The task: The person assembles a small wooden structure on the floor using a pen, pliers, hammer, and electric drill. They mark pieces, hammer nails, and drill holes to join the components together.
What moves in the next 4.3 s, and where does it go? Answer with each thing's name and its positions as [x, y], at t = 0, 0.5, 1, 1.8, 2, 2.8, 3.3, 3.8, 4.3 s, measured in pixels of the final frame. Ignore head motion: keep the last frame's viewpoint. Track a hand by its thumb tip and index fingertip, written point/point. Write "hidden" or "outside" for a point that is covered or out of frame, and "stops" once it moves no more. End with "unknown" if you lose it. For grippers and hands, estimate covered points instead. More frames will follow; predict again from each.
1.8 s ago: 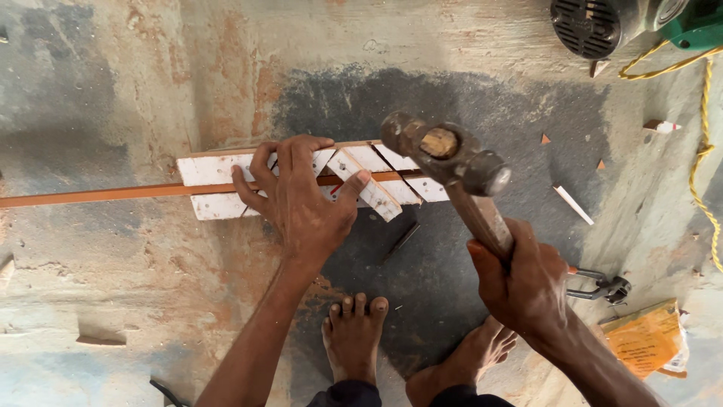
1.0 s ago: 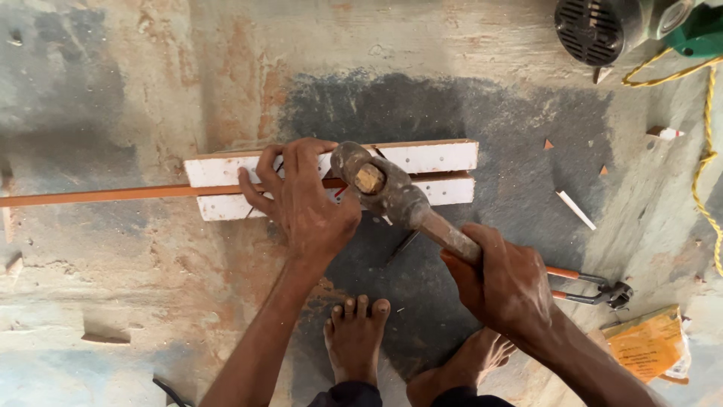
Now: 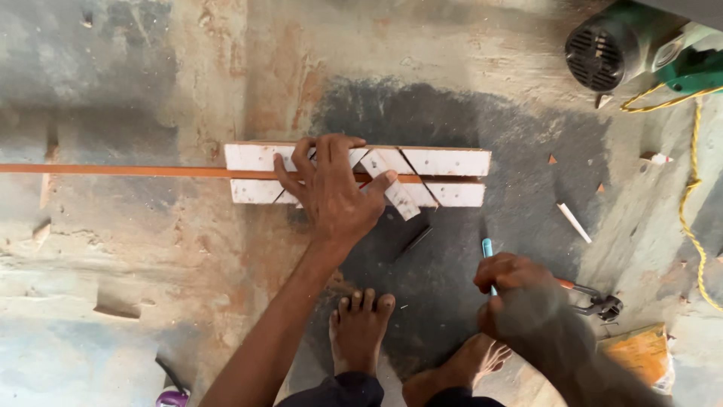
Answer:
ball-peen hammer with wooden handle: [540, 322] [557, 264] [608, 350] [594, 249] [619, 214] [611, 224] stops
orange-handled pincer pliers: [590, 301] [590, 301] [590, 301] [590, 301] [590, 301] [699, 346] [314, 142] [238, 91] [234, 94]
white wooden mitre jig: [359, 176] [358, 185] [366, 176] [363, 179] [366, 190] [259, 121] [254, 119] [241, 124] [242, 128]
long orange wooden strip: [192, 172] [193, 184] [223, 167] [258, 177] [271, 190] [103, 133] [65, 131] [68, 140] [67, 141]
left hand: [396, 178]/[358, 155] [396, 179]/[357, 150] [406, 219]/[367, 138] [367, 218]/[372, 148] [373, 227]/[381, 162] [278, 166]/[253, 69] [305, 144]/[252, 82] [301, 150]/[246, 79] [301, 151]/[245, 83]
right hand: [465, 259]/[481, 253] [514, 282]/[526, 273] [490, 322]/[496, 319] [592, 285]/[591, 294] [618, 274]/[638, 263] [697, 329]/[691, 312] [343, 129]/[327, 37] [215, 78]/outside [207, 16]/[226, 42]

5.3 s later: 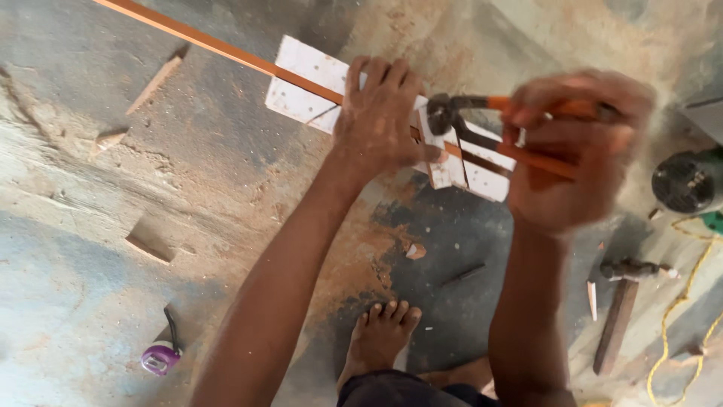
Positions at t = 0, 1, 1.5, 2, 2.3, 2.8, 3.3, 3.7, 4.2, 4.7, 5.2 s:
ball-peen hammer with wooden handle: [619, 311] [619, 311] [619, 311] [620, 298] [622, 299] [498, 145] [519, 135] [531, 132] [489, 138] [496, 143] [535, 176]
orange-handled pincer pliers: [497, 124] [633, 175] [572, 195] [573, 222] stops
white wooden mitre jig: [393, 120] [403, 118] [413, 121] [407, 122] [410, 124] [417, 125] [408, 125] [403, 126] [409, 129] [403, 132] [400, 132]
long orange wooden strip: [249, 60] [270, 52] [291, 52] [278, 52] [280, 53] [277, 60] stops
left hand: [436, 163]/[413, 85] [435, 162]/[421, 93] [426, 155]/[439, 108] [443, 147]/[407, 91] [442, 148]/[404, 94] [452, 148]/[411, 98] [440, 145]/[406, 91] [434, 151]/[406, 98] [437, 150]/[418, 99] [434, 153]/[412, 104] [425, 151]/[412, 106]
right hand: [613, 125]/[564, 97] [576, 141]/[596, 135] [550, 200]/[601, 178] [584, 316]/[612, 310] [578, 343]/[596, 331] [496, 200]/[516, 156] [497, 190]/[520, 148] [501, 189]/[529, 146] [491, 195]/[510, 141] [490, 198]/[507, 149] [512, 223]/[545, 185]

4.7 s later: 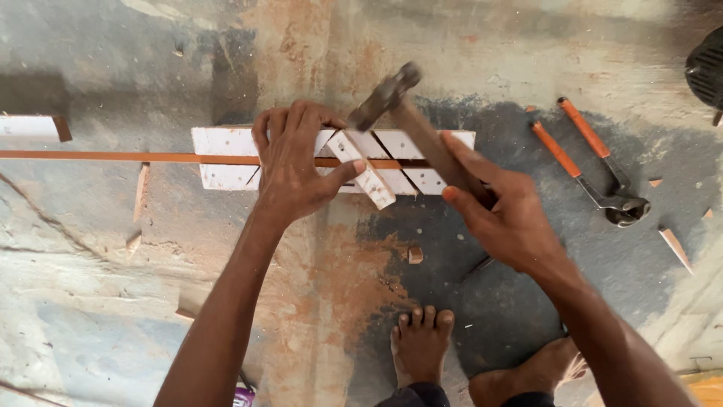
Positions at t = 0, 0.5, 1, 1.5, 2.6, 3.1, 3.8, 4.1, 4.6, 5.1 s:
ball-peen hammer with wooden handle: [427, 138] [496, 151] [577, 187] [595, 222] [607, 243] stops
white wooden mitre jig: [336, 161] [333, 161] [362, 162] [361, 164] [436, 133] [419, 144] [354, 145] [355, 143] [357, 142] [363, 141]
green electric circular saw: [708, 68] [708, 68] [708, 68] [708, 68] outside outside [219, 264] [196, 255] [197, 235] [201, 219]
left hand: [372, 170]/[337, 128] [363, 170]/[337, 131] [398, 165]/[376, 128] [405, 177]/[378, 134] [465, 141]/[446, 72] [447, 149]/[419, 58] [342, 177]/[301, 102] [341, 177]/[304, 104] [342, 178]/[305, 105] [347, 177]/[311, 106]
right hand: [447, 195]/[450, 136] [491, 209]/[521, 152] [585, 239]/[615, 207] [601, 270]/[630, 244] outside outside [484, 235]/[495, 235] [478, 236]/[483, 239] [472, 216]/[478, 219] [475, 204]/[486, 214]

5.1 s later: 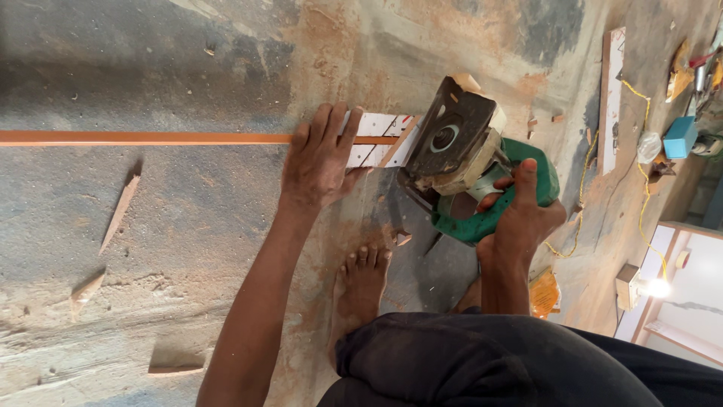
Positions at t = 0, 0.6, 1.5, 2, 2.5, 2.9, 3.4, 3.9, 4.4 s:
white wooden mitre jig: [393, 140] [393, 140] [406, 146] [409, 145] [408, 147] [405, 142] stops
green electric circular saw: [478, 158] [484, 137] [565, 58] [575, 87] [592, 135] [499, 180] [492, 165] [484, 161] [487, 148]
right hand: [529, 159]/[516, 171] [540, 134]/[527, 140] [617, 45]/[602, 44] unknown

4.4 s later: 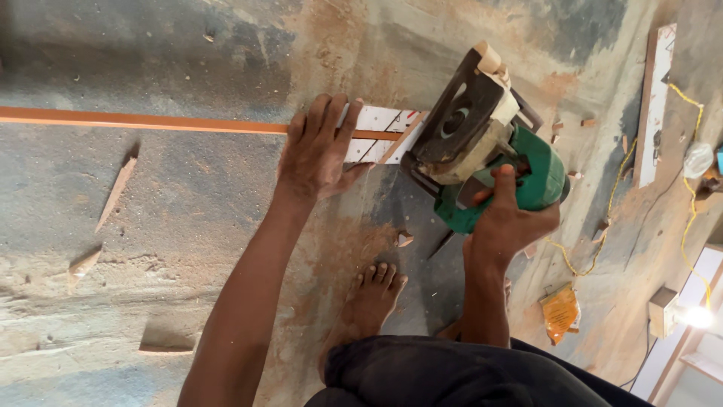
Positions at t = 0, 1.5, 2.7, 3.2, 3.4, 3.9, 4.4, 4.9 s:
ball-peen hammer with wooden handle: [512, 214] [512, 214] [512, 214] [512, 214] [512, 214] [507, 222] [576, 216] [517, 199]
long orange wooden strip: [220, 124] [220, 124] [220, 124] [256, 129] [263, 130] [279, 129] stops
green electric circular saw: [488, 145] [581, 69] stops
right hand: [504, 166]/[518, 164] [613, 104]/[608, 104] [443, 137]/[459, 121] [530, 190]/[539, 159] [528, 206]/[539, 174] [506, 237]/[517, 233] [492, 204]/[498, 209] [513, 225]/[499, 238]

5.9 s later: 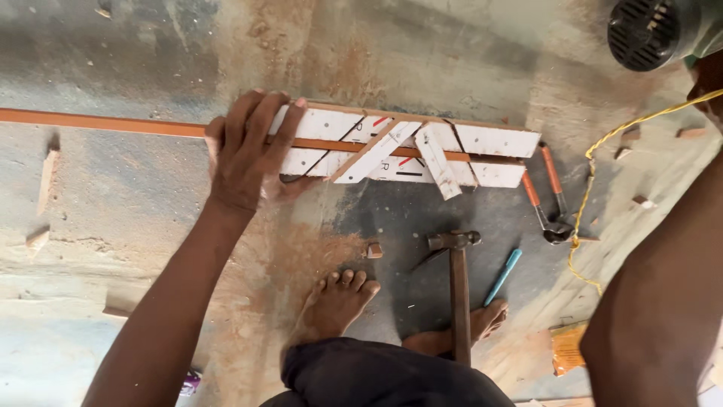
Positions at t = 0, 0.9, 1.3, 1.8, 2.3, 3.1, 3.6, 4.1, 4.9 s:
ball-peen hammer with wooden handle: [460, 288] [460, 288] [460, 288] [460, 288] [460, 288] [460, 288] [460, 288] [460, 288] [466, 269]
white wooden mitre jig: [395, 149] [393, 133] [393, 133] [393, 133] [393, 133] [393, 133] [393, 133] [393, 133] [385, 134]
long orange wooden strip: [192, 130] [173, 134] [185, 127] [173, 132] [168, 133] [181, 133] [184, 128] [184, 117] [272, 172]
green electric circular saw: [651, 120] [461, 360] [383, 304] [351, 284] [347, 262] [641, 160] [669, 92] [686, 50] hidden
left hand: [328, 167]/[298, 98] [253, 130]/[243, 122] [250, 127]/[241, 120] [251, 132]/[243, 126] [254, 132]/[244, 127] [248, 134]/[244, 125] [234, 135]/[232, 131] [223, 125]/[224, 117] [427, 158]/[433, 124]

